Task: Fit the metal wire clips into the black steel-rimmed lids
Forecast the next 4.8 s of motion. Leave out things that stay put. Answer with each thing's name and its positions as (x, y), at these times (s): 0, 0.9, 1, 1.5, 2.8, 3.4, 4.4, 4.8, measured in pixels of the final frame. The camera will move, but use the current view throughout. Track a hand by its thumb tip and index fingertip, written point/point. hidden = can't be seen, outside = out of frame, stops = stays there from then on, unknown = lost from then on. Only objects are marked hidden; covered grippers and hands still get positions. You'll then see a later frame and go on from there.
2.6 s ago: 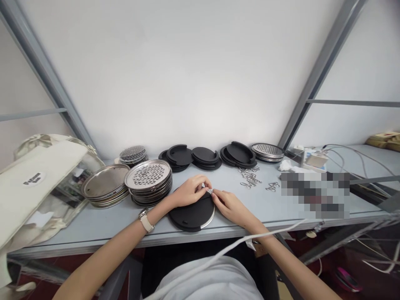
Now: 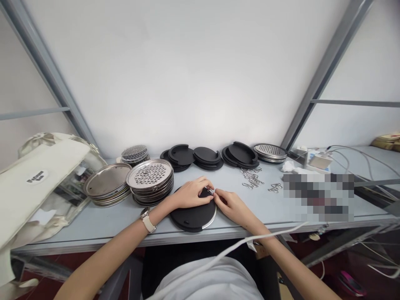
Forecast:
left hand: (212, 197)/(214, 191) (211, 198)/(214, 190) (211, 198)/(214, 190) (211, 198)/(215, 191) (208, 191)/(213, 191) stops

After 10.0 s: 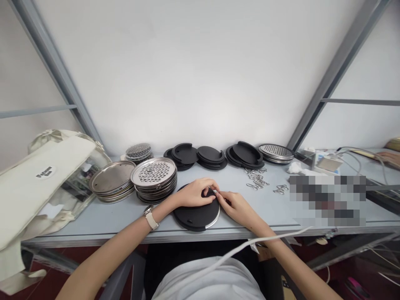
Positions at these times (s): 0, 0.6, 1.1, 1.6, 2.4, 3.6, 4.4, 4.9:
left hand: (213, 198)/(219, 193) (213, 198)/(219, 193) (213, 198)/(219, 193) (212, 198)/(217, 192) (213, 197)/(218, 192) (209, 189)/(214, 189) (212, 196)/(215, 190) (211, 196)/(216, 191)
right hand: (217, 194)/(218, 207) (217, 194)/(218, 206) (217, 195)/(218, 207) (217, 195)/(221, 206) (221, 191)/(226, 200) (217, 194)/(221, 205) stops

